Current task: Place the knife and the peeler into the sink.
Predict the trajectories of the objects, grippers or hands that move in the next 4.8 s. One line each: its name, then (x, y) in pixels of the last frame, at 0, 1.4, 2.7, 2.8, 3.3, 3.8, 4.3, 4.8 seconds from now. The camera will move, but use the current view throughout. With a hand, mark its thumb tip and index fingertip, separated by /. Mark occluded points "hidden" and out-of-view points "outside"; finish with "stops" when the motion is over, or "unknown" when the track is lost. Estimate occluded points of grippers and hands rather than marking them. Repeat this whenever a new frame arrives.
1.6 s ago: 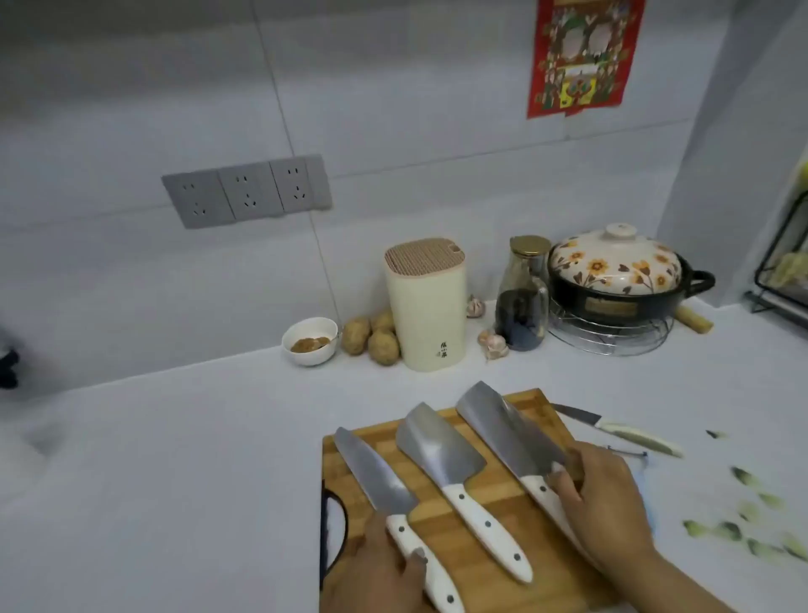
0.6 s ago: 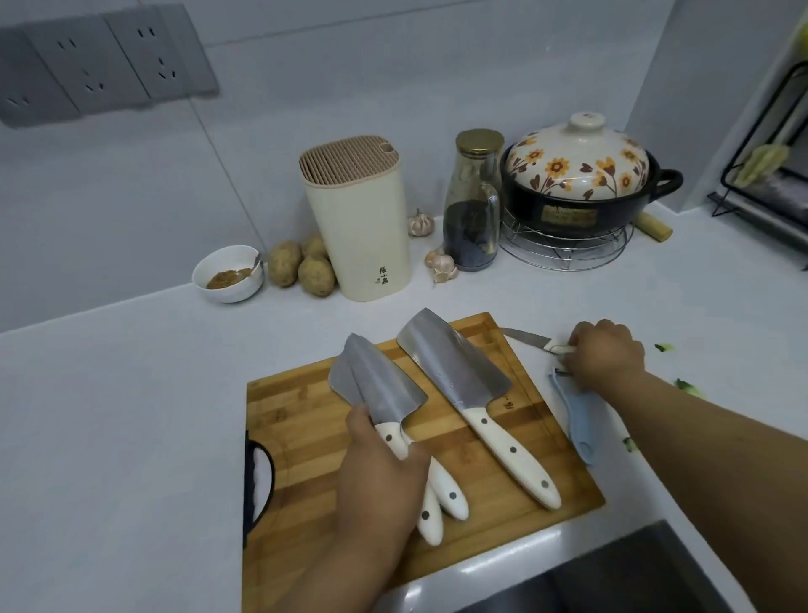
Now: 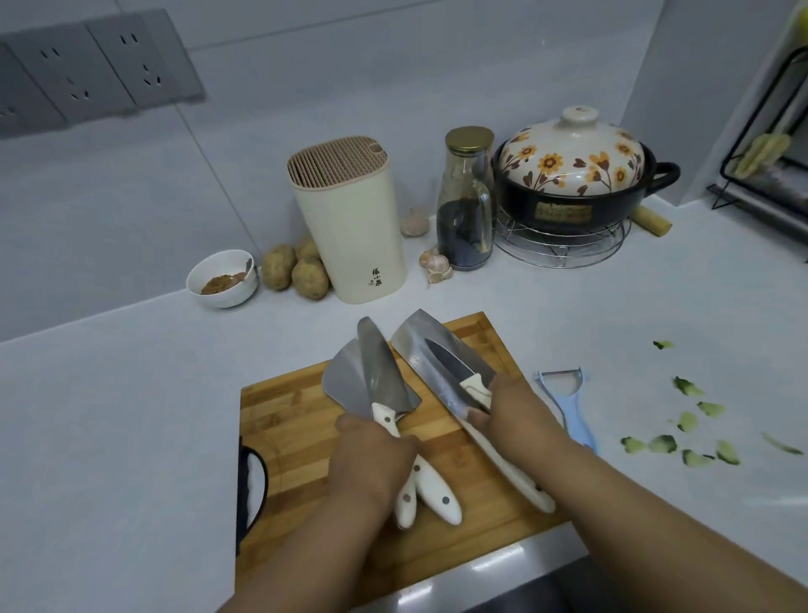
slim white-handled chef's knife: (384, 407) (628, 423) outside outside outside outside outside outside
short wide white-handled cleaver: (401, 436) (664, 509) outside outside outside outside outside outside
long white-handled cleaver: (457, 402) (797, 519) outside outside outside outside outside outside
small paring knife: (472, 383) outside hidden hidden outside outside outside outside
left hand: (409, 435)/(366, 428) (681, 511)/(621, 487) unknown
right hand: (458, 406)/(480, 389) (772, 567)/outside unknown

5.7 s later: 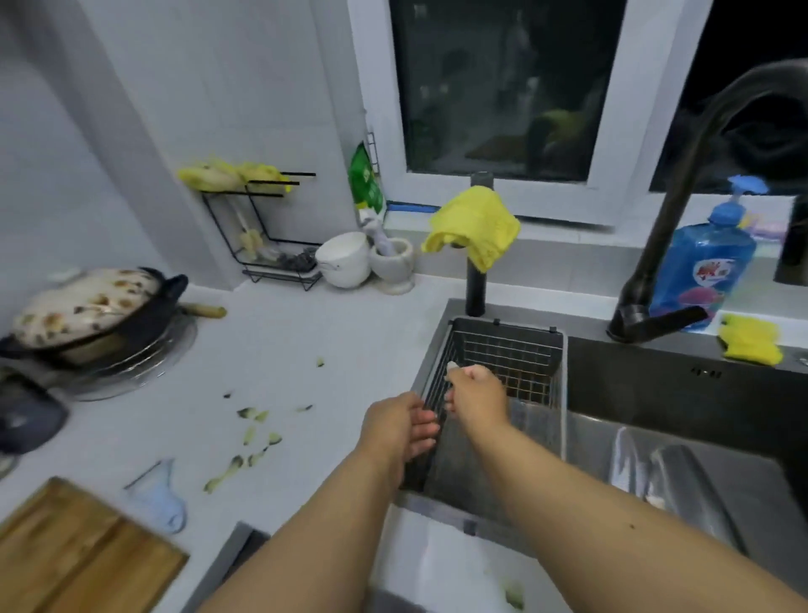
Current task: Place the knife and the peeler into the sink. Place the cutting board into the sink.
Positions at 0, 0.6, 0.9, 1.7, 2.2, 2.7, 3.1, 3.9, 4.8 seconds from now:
light blue peeler: (159, 498) (159, 498) (162, 482) (277, 392) (584, 378) (674, 505) (687, 505) hidden hidden
bamboo cutting board: (69, 562) (69, 562) (69, 562) (69, 562) (69, 562) (69, 562) (69, 562) (69, 562) outside
left hand: (418, 399)/(429, 406) (121, 481)/(138, 484) (96, 475)/(136, 490) (200, 382)/(261, 390) (563, 376)/(580, 389) (635, 444)/(650, 453) (617, 424)/(633, 433) (203, 448)/(223, 448) outside
right hand: (447, 365)/(448, 382) (170, 439)/(174, 473) (138, 454)/(153, 488) (258, 398)/(272, 408) (591, 380)/(588, 389) (695, 503)/(691, 487) (681, 452)/(672, 453) (270, 392)/(264, 418) (19, 537)/(107, 513)

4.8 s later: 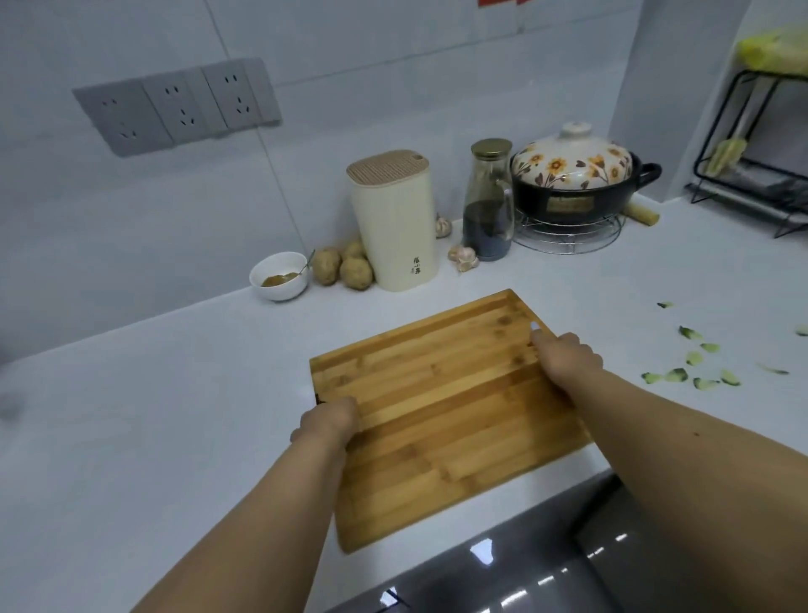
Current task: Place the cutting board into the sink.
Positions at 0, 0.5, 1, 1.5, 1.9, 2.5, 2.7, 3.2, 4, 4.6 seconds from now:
bamboo cutting board: (444, 407) (447, 409) (489, 382) (789, 381) outside outside hidden outside outside outside
left hand: (345, 409)/(344, 418) (338, 392)/(340, 417) (365, 327)/(373, 347) (597, 261)/(570, 286) outside outside outside outside outside outside
right hand: (535, 321)/(562, 342) (550, 299)/(558, 332) (635, 283)/(619, 320) outside unknown

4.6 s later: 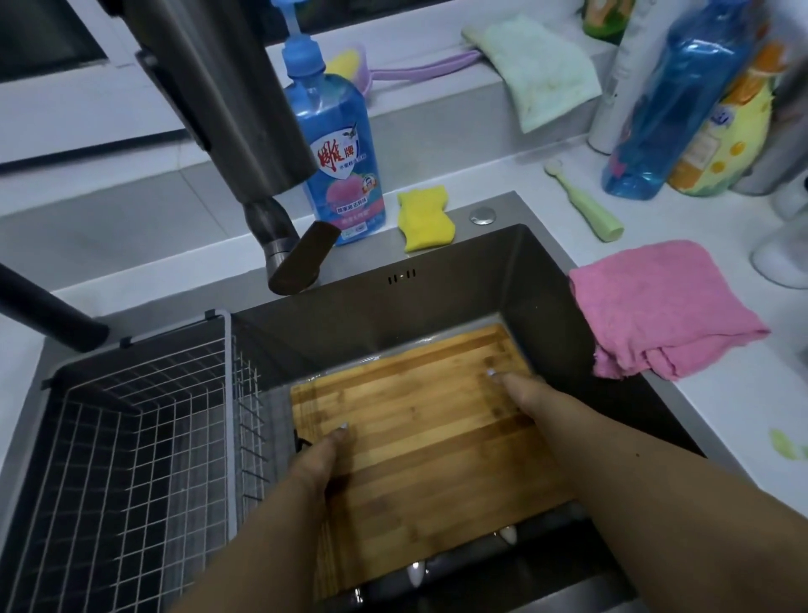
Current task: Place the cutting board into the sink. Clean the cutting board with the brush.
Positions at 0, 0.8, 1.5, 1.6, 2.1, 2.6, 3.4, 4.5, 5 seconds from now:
light green brush: (587, 204) (580, 191) (457, 219) (447, 244) (454, 290) (465, 304) (492, 314) (400, 37) (401, 35)
metal faucet lever: (304, 258) (304, 258) (309, 244) (316, 245) (327, 247) (328, 248) (323, 251) hidden hidden
left hand: (353, 423)/(347, 445) (403, 289)/(390, 278) (304, 234)/(300, 226) (299, 234)/(301, 232) (310, 236)/(304, 242) (306, 236)/(306, 242) (298, 241)/(300, 241) unknown
right hand: (479, 370)/(516, 383) (574, 222)/(589, 207) (470, 227)/(469, 206) (448, 248)/(454, 226) (467, 272)/(475, 269) (491, 285)/(470, 277) (528, 295)/(504, 289) (398, 12)/(382, 8) (405, 8)/outside

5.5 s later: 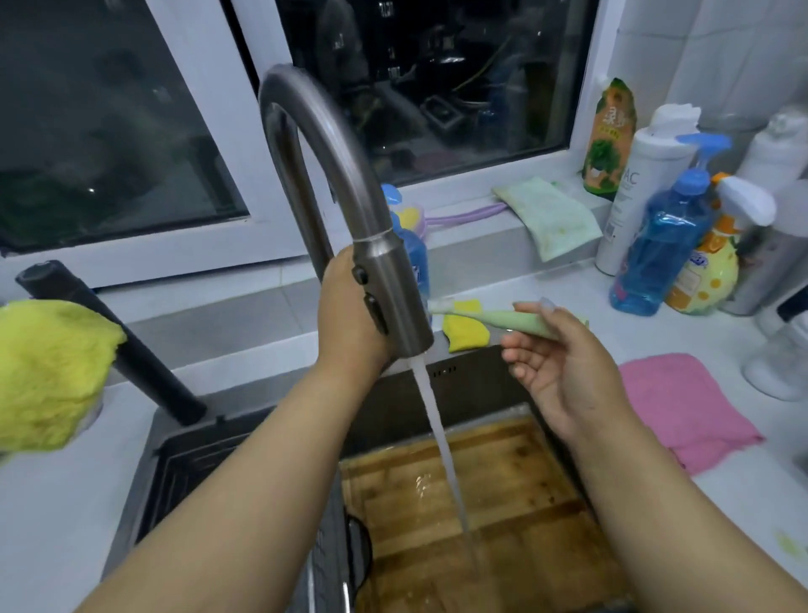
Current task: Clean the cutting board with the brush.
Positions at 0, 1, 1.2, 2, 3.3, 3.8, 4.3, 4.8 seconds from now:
bamboo cutting board: hidden (457, 551) (469, 547) (435, 536) (441, 545) stops
light green brush: (502, 320) (508, 556) (520, 546) (456, 503) (382, 466) (378, 503) (375, 476) (410, 505)
left hand: (372, 276)/(378, 284) (382, 527)/(405, 544) (356, 501)/(376, 528) (342, 468)/(358, 496) (348, 490)/(373, 513) (347, 492)/(372, 517) (349, 498)/(368, 517) (345, 494)/(362, 513)
right hand: (536, 302)/(512, 304) (529, 567)/(505, 544) (523, 568)/(510, 559) (469, 536)/(465, 512) (386, 488)/(388, 449) (385, 526)/(379, 489) (381, 490)/(375, 457) (422, 528)/(410, 493)

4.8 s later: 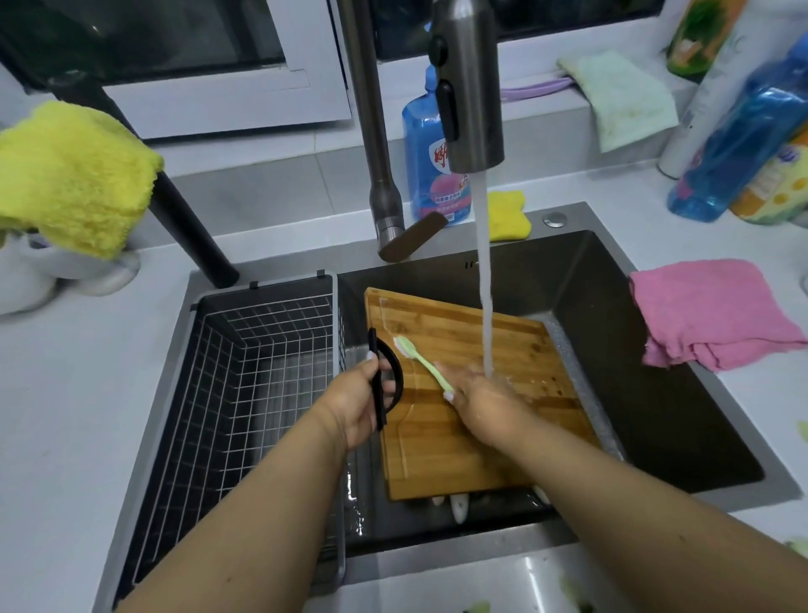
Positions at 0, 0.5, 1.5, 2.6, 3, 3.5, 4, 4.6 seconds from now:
bamboo cutting board: (470, 394) (471, 386) (467, 382) (476, 388) (476, 386) (477, 405) (471, 394) (449, 393)
light green brush: (434, 372) (437, 423) (459, 426) (435, 382) (452, 367) (465, 385) (521, 369) (452, 348)
left hand: (374, 354)/(391, 368) (369, 349)/(391, 354) (372, 342)/(395, 351) (383, 347)/(401, 352) (383, 346)/(406, 347) (388, 340)/(415, 377) (367, 319)/(377, 364) (319, 331)/(335, 372)
right hand: (445, 390)/(434, 362) (449, 437)/(428, 415) (473, 435)/(444, 416) (448, 404)/(442, 376) (459, 384)/(457, 358) (473, 400)/(466, 382) (525, 383)/(525, 349) (458, 365)/(452, 343)

